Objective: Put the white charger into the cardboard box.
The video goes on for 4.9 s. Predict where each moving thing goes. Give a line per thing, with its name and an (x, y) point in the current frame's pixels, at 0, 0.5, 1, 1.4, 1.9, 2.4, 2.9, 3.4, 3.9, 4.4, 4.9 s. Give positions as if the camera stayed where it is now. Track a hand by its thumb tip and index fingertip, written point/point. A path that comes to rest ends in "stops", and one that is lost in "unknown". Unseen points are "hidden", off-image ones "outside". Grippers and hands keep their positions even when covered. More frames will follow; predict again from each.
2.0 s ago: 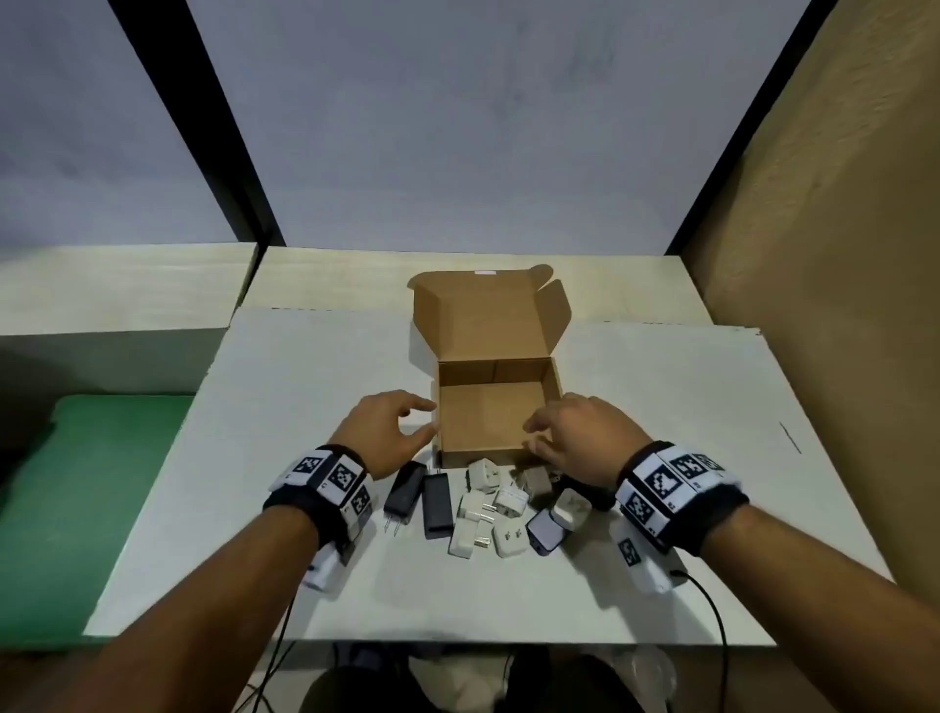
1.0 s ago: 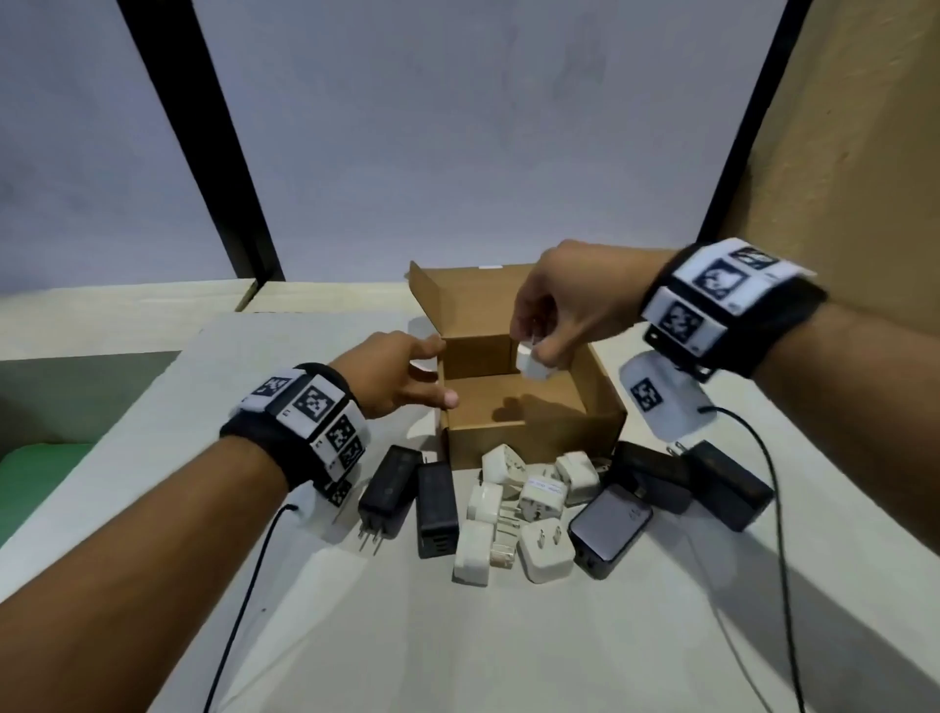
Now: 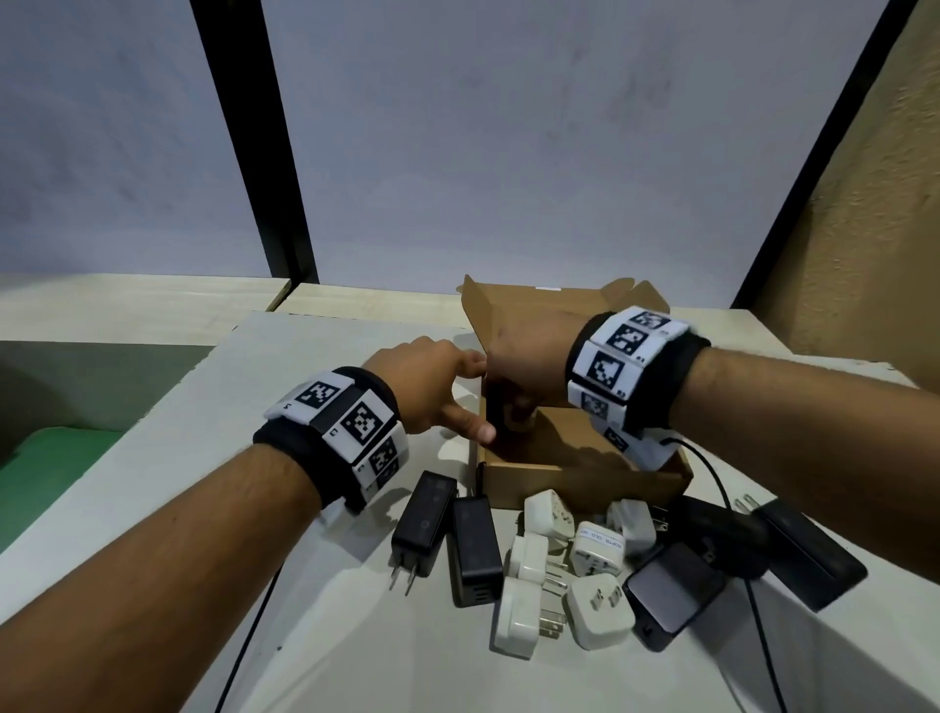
white plug adapter: (632, 525) (632, 525) (632, 525) (632, 525) (625, 520) (578, 382) (551, 422) (549, 413) (540, 408) stops
left hand: (505, 445)/(494, 370) (508, 442)/(496, 371) (497, 444)/(500, 358) (506, 456)/(500, 361) (510, 469)/(493, 358) (527, 456)/(499, 357) (518, 457)/(499, 360) stops
right hand: (507, 400)/(496, 374) (548, 411)/(531, 406) (530, 409)/(532, 396) (622, 506)/(621, 497) (619, 550)/(623, 516) (575, 405)/(543, 374) (556, 418)/(525, 404) (566, 408)/(537, 380) (579, 427)/(569, 413) (563, 410)/(540, 402) (588, 392)/(577, 396)

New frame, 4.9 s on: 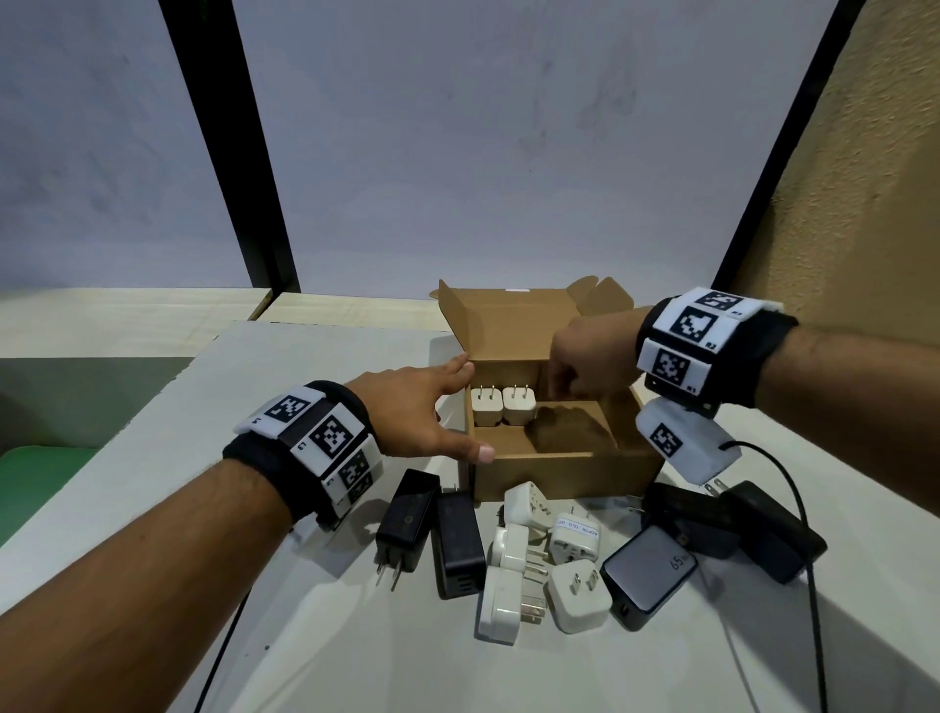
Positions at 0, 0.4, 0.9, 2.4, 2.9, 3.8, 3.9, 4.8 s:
white plug adapter with label: (574, 538) (574, 538) (568, 542) (572, 415) (575, 427) (554, 406) stops
right hand: (565, 388)/(555, 392) (551, 407)/(559, 400) (554, 538)/(595, 527) (566, 426)/(571, 409) (596, 428)/(600, 420) (572, 426)/(547, 401) (576, 425)/(550, 399) (536, 523)/(524, 495)

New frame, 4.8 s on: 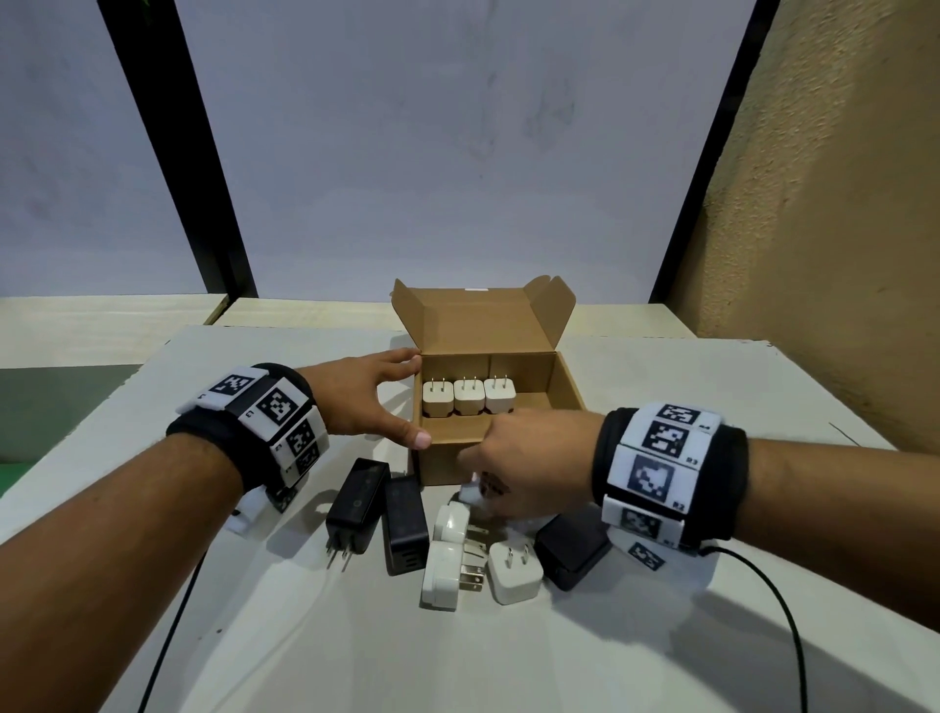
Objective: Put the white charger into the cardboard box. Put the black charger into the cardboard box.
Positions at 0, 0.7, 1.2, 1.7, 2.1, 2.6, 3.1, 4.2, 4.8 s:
white plug adapter: (472, 491) (545, 380) (537, 416) (528, 419) (535, 401) stops
black charger: (594, 486) (594, 486) (594, 486) (594, 486) (594, 486) (594, 486) (594, 486) (561, 432) (452, 421)
right hand: (476, 500)/(467, 476) (542, 403)/(530, 377) (541, 413)/(525, 398) (520, 433)/(542, 400) (536, 404)/(530, 372) (525, 406)/(557, 385) (527, 374)/(531, 358) (565, 418)/(547, 394) (443, 419)/(467, 414)

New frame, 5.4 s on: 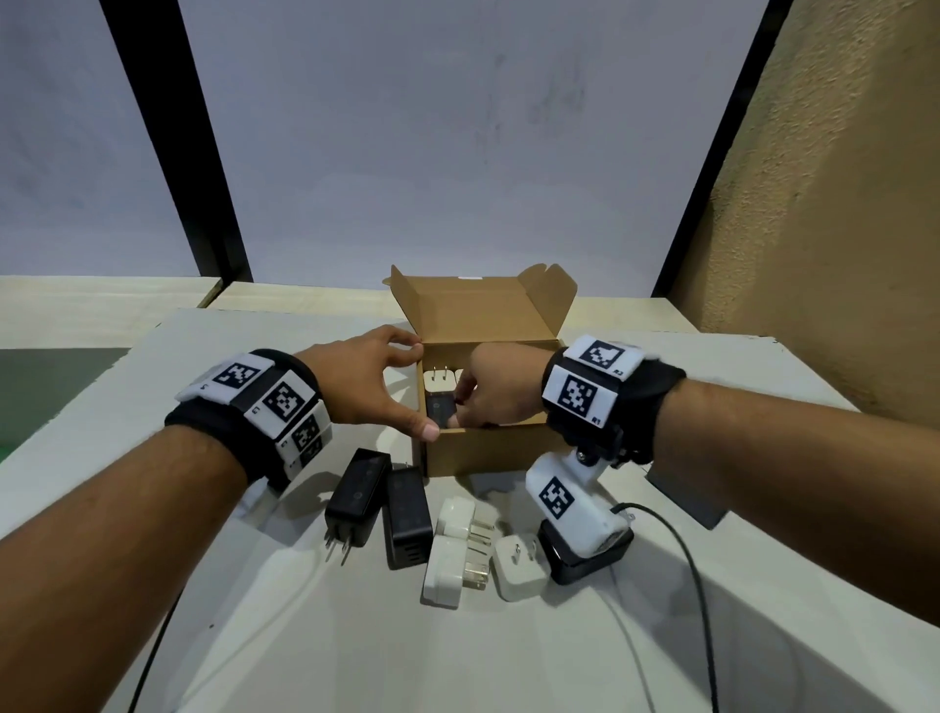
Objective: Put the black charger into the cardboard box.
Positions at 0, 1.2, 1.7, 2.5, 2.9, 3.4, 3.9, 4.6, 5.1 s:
black charger with grey face: (585, 551) (560, 408) (485, 404) (470, 413) stops
black charger: (687, 497) (687, 497) (687, 497) (687, 497) (687, 497) (723, 497) (562, 372) (512, 414) hidden
left hand: (442, 435)/(424, 348) (431, 434)/(431, 347) (431, 433)/(430, 347) (430, 429)/(430, 345) (433, 431)/(433, 343) (438, 431)/(437, 343) (442, 432)/(433, 345) (450, 430)/(430, 350) (440, 407)/(427, 354)
right hand: (448, 418)/(459, 401) (579, 407)/(561, 369) (476, 391)/(479, 388) (461, 402)/(467, 401) (571, 359)/(566, 347) (681, 476)/(662, 460) (525, 345)/(534, 338) (492, 395)/(504, 403) (420, 447)/(429, 453)

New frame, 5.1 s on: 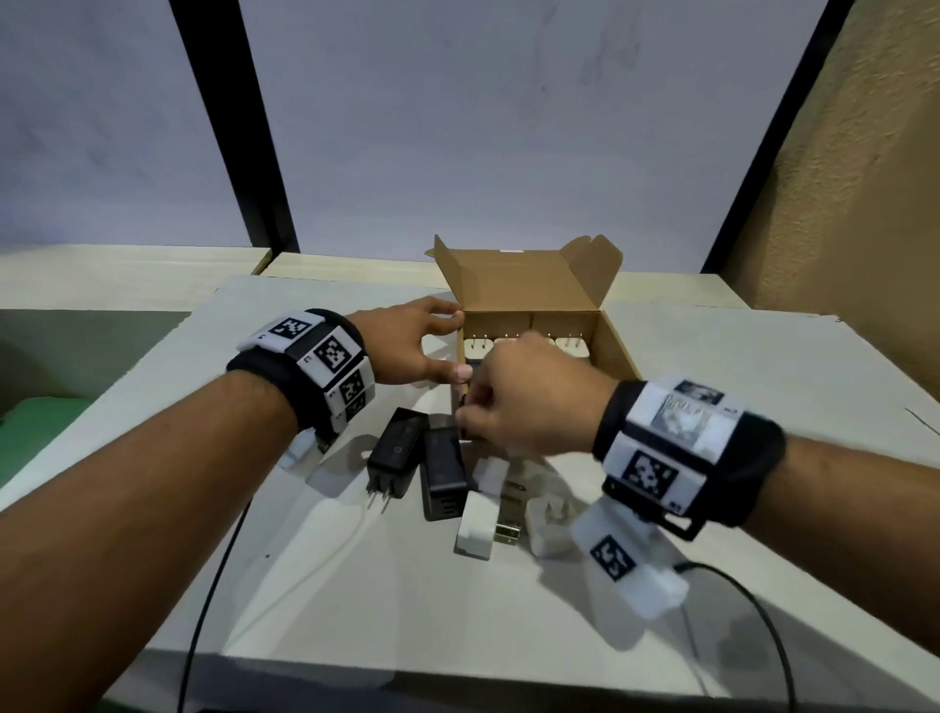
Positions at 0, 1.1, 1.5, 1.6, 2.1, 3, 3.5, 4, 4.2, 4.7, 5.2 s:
black charger: (444, 472) (582, 349) (578, 368) (574, 374) stops
black charger: (397, 451) (397, 451) (397, 451) (397, 451) (397, 451) (397, 451) (412, 479) (597, 333) (598, 342) (598, 349) (597, 355)
left hand: (478, 370)/(465, 321) (480, 382)/(466, 315) (484, 385)/(466, 317) (483, 386)/(465, 317) (481, 385)/(465, 317) (470, 376)/(467, 322) (470, 369)/(470, 318) (478, 397)/(466, 315) (485, 386)/(466, 315) stops
right hand: (457, 406)/(466, 414) (571, 329)/(572, 310) (558, 359)/(569, 358) (556, 369)/(567, 369) (567, 379)/(559, 365) (421, 475)/(388, 462) (430, 458)/(391, 442) (587, 332)/(583, 277) (582, 329)/(587, 308) (590, 348)/(601, 347) (586, 367)/(602, 359)

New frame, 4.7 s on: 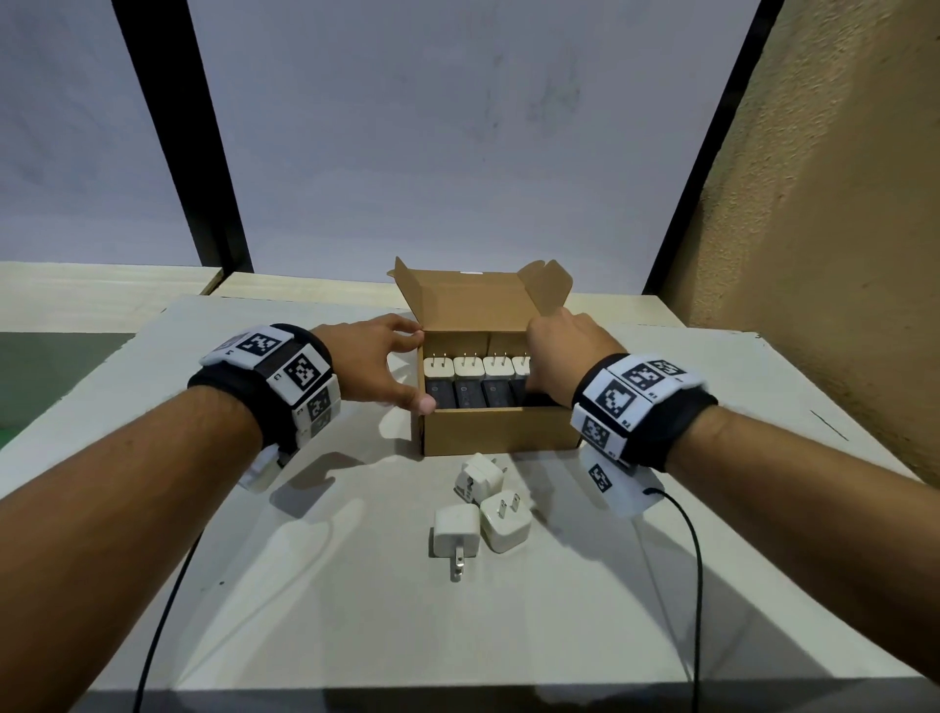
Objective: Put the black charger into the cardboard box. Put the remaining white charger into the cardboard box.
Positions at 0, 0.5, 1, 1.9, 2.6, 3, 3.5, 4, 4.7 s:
black charger: (549, 365) (549, 371) (549, 377) (555, 391) (558, 392) (558, 392) (558, 392) hidden hidden
white travel adapter: (505, 520) (505, 520) (505, 520) (505, 520) (510, 526) (547, 467) (492, 339) (445, 361) (442, 363)
right hand: (542, 364)/(552, 363) (539, 382)/(553, 374) (535, 384)/(543, 381) (546, 389)/(535, 378) (514, 557)/(489, 509) (551, 448)/(515, 436) (483, 340)/(489, 322) (435, 359)/(437, 350) (458, 372)/(446, 366)

